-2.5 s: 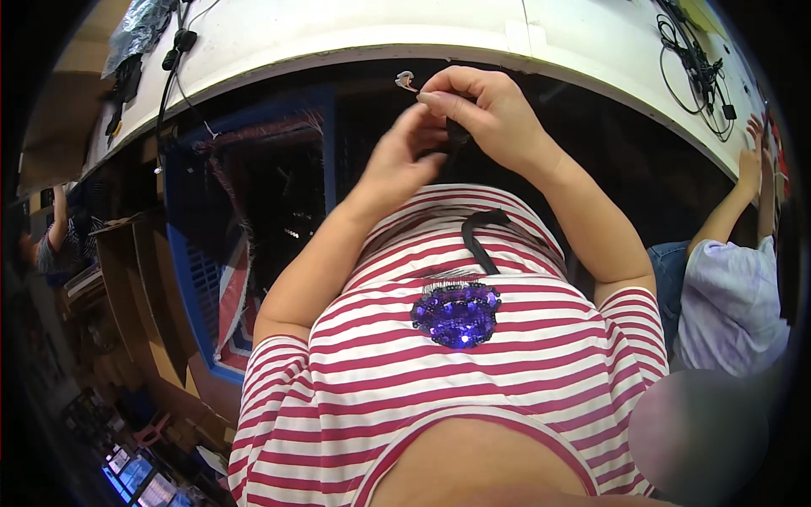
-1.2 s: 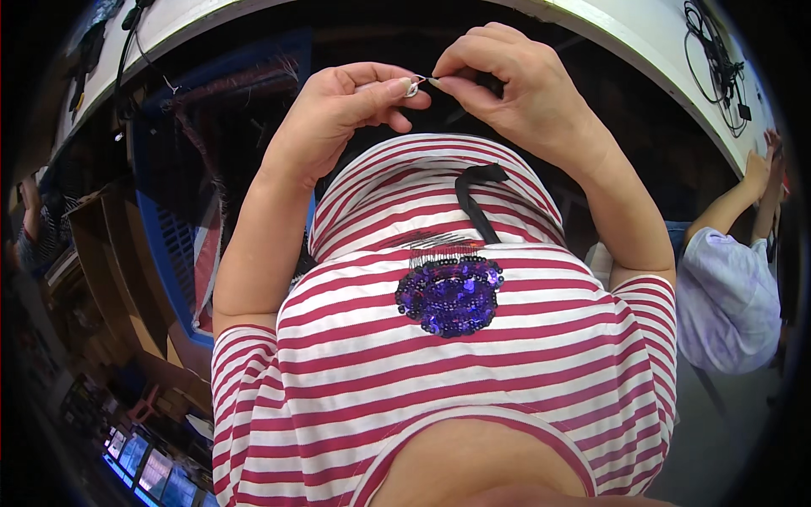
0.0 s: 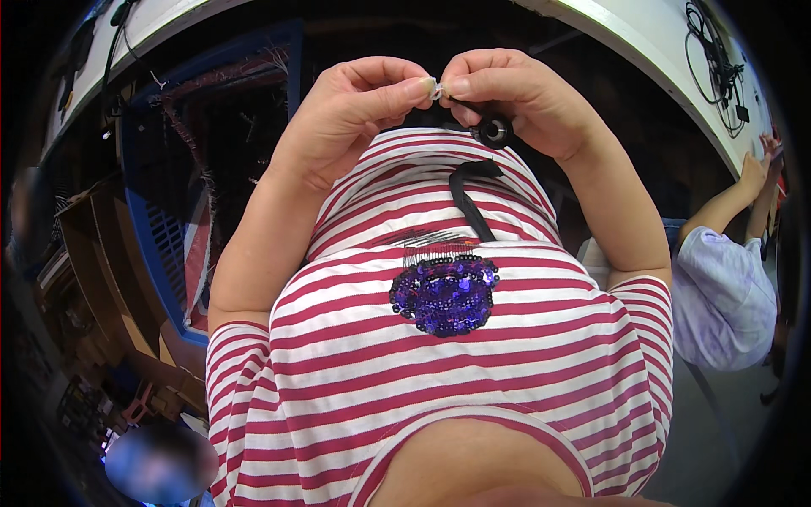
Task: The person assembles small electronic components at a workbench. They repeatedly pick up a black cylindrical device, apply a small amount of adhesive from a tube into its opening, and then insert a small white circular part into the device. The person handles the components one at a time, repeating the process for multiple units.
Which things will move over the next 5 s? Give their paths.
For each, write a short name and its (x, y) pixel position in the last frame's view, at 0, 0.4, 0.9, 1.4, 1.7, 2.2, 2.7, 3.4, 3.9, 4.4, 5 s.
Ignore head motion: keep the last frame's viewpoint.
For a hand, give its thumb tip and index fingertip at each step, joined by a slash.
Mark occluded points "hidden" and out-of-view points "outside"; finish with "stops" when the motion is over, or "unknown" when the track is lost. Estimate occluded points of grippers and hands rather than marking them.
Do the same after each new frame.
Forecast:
black gooseneck lamp with wired LED: (492, 129) (505, 83) (513, 87) (483, 94) (465, 99) (417, 13) (353, 30) (362, 6) (371, 56) (375, 67) (382, 61)
white adhesive tube: hidden hidden hidden hidden hidden hidden hidden (465, 8) (452, 81) (452, 103) (470, 83)
left hand: (418, 84)/(426, 79) (420, 68)/(430, 63) (430, 72)/(431, 69) (421, 44)/(433, 51) (420, 42)/(428, 40) (430, 36)/(442, 15) (399, 29)/(393, 34) (429, 10)/outside (443, 66)/(429, 44) (438, 80)/(432, 64) (446, 89)/(425, 41)
right hand: (454, 81)/(442, 92) (461, 74)/(452, 55) (466, 78)/(459, 63) (468, 73)/(457, 57) (456, 60)/(445, 36) (472, 38)/(482, 18) outside outside (431, 52)/(452, 59) (432, 70)/(457, 83) (454, 44)/(465, 60)

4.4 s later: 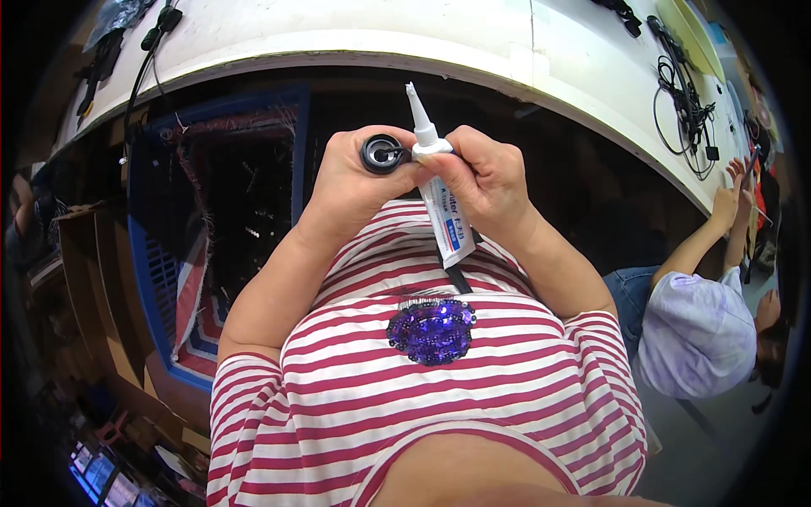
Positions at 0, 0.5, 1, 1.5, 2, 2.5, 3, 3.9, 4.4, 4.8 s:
black gooseneck lamp with wired LED: (381, 153) (387, 149) (357, 148) (384, 152) (392, 151) (403, 133) (397, 105) (376, 82) (355, 85) (335, 69)
white adhesive tube: (442, 196) (462, 184) (556, 178) (517, 201) (500, 208) (555, 128) outside outside stops
left hand: (432, 168)/(428, 152) (438, 177)/(423, 132) (399, 151)/(382, 161) (408, 176)/(397, 159) (418, 177)/(406, 158) (435, 160)/(422, 129) (424, 136)/(422, 73) (414, 116)/(406, 28) (396, 112)/(385, 28) (302, 81)/(342, 28)
right hand: (428, 159)/(447, 169) (446, 140)/(454, 152) (517, 117)/(533, 182) (461, 144)/(457, 200) (438, 168)/(436, 188) (524, 59)/(516, 92) outside (382, 187)/(380, 189) (379, 193)/(378, 163) (390, 204)/(395, 191)

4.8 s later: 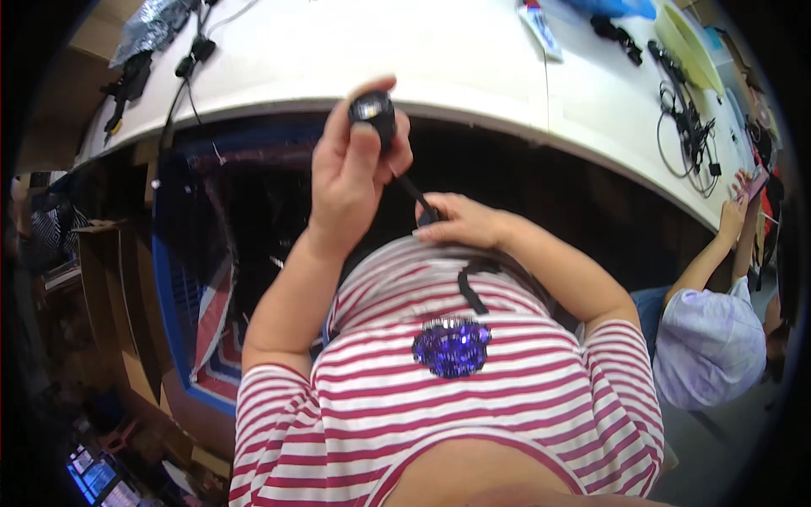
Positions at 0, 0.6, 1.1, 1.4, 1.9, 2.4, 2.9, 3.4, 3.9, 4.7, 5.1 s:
black gooseneck lamp with wired LED: (373, 115) (305, 136) (355, 124) (359, 120) (382, 121) (455, 144) (454, 149) (475, 151) (462, 169) (472, 173) (468, 167)
small clear round lens: hidden hidden outside (426, 30) (418, 34) (468, 136) (456, 142) (481, 145) hidden hidden hidden
black ring cap: hidden hidden hidden hidden hidden hidden (633, 56) (569, 85) (473, 165) (490, 170) (484, 159)
left hand: (359, 135)/(383, 81) (304, 160)/(331, 106) (352, 145)/(380, 116) (359, 141)/(386, 111) (371, 143)/(407, 122) (454, 165)/(463, 156) (454, 170)/(467, 152) (471, 171)/(479, 155) (459, 190)/(465, 179) (470, 193)/(472, 171) (471, 188)/(470, 166)
right hand: (419, 240)/(423, 227) outside (391, 1)/outside (436, 19)/(433, 12) (426, 35)/(431, 30) (481, 149)/(463, 122) (628, 56)/(642, 52) (581, 100)/(568, 73) (491, 180)/(477, 143) (491, 192)/(502, 157) (488, 174)/(496, 150)

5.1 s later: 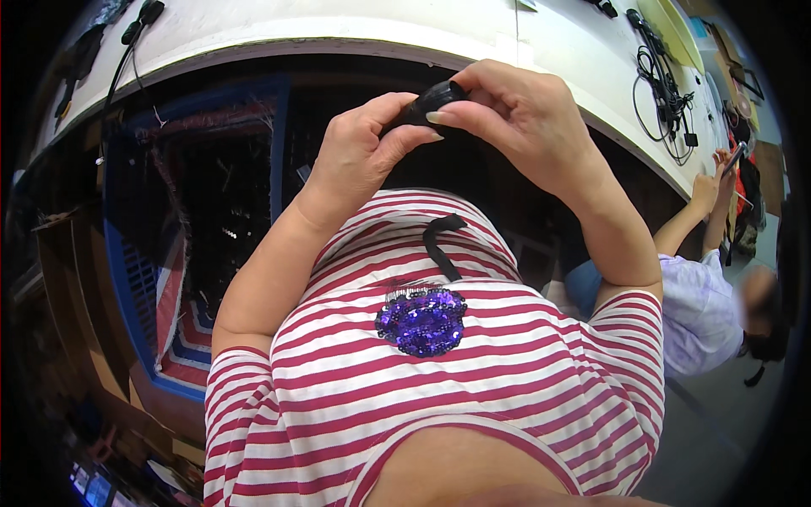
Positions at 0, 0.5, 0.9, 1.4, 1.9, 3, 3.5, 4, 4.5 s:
black gooseneck lamp with wired LED: (427, 106) (316, 10) hidden (663, 174) (316, 3) (475, 126) (474, 130) (472, 127) (469, 123)
black ring cap: (446, 98) outside outside outside outside (500, 123) (501, 129) (497, 123) (491, 121)
left hand: (431, 129)/(430, 107) (298, 29)/(353, 7) (312, 52)/(355, 29) outside (307, 20)/(369, 1) (486, 152)/(486, 124) (483, 155)/(485, 124) (480, 153)/(481, 123) (477, 152)/(479, 125)
right hand: (451, 113)/(460, 88) (419, 166)/(405, 171) unknown

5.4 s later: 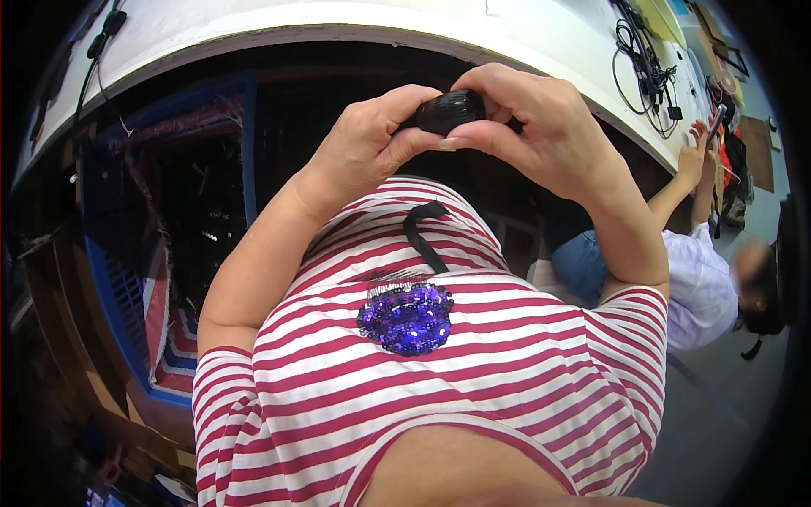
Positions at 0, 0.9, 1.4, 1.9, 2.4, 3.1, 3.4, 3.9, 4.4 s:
black gooseneck lamp with wired LED: (438, 114) (251, 32) (325, 3) outside (629, 0) outside stops
black ring cap: (466, 109) (241, 14) outside outside hidden hidden hidden hidden hidden
left hand: (449, 144)/(447, 107) (221, 36)/(285, 15) outside (402, 46)/(403, 15) (311, 56)/(313, 26) (129, 29)/(114, 24) (131, 24)/(118, 27) unknown
right hand: (466, 139)/(460, 89) (405, 162)/(389, 152) (393, 165)/(404, 138) (664, 74)/(671, 73) (649, 40)/(659, 36) outside outside outside (324, 164)/(309, 69)

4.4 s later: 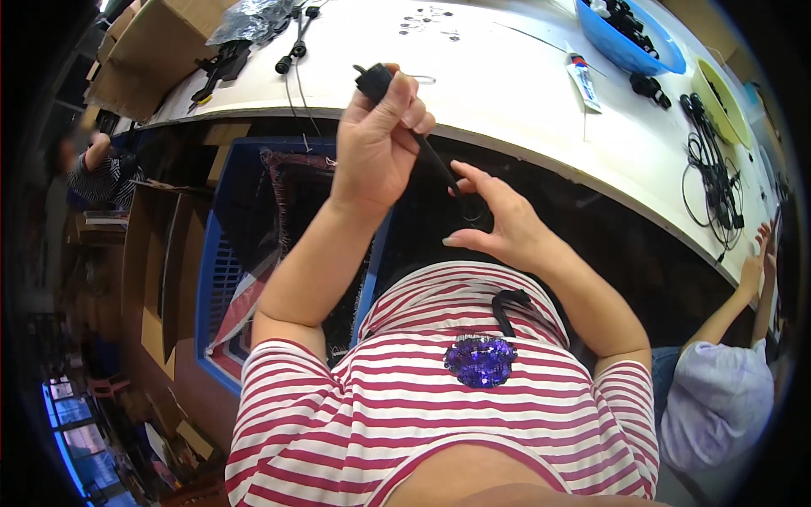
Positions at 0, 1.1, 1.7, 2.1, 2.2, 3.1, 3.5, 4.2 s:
second black gooseneck lamp with wired LED: (375, 84) (363, 80) (470, 135) (519, 213) (516, 212) (536, 218) (530, 245) hidden
left hand: (383, 75)/(405, 67) (342, 67)/(373, 31) (462, 146)/(470, 111) (523, 227)/(523, 199) (521, 230)/(521, 201) (487, 205)/(490, 196) (487, 225)/(485, 223) (500, 200)/(502, 202)
right hand: (459, 232)/(463, 162) (485, 222)/(488, 222) (510, 217)/(507, 195) (510, 196)/(511, 180) (507, 196)/(508, 181) (503, 218)/(504, 220) (507, 227)/(508, 230) (522, 214)/(518, 204)

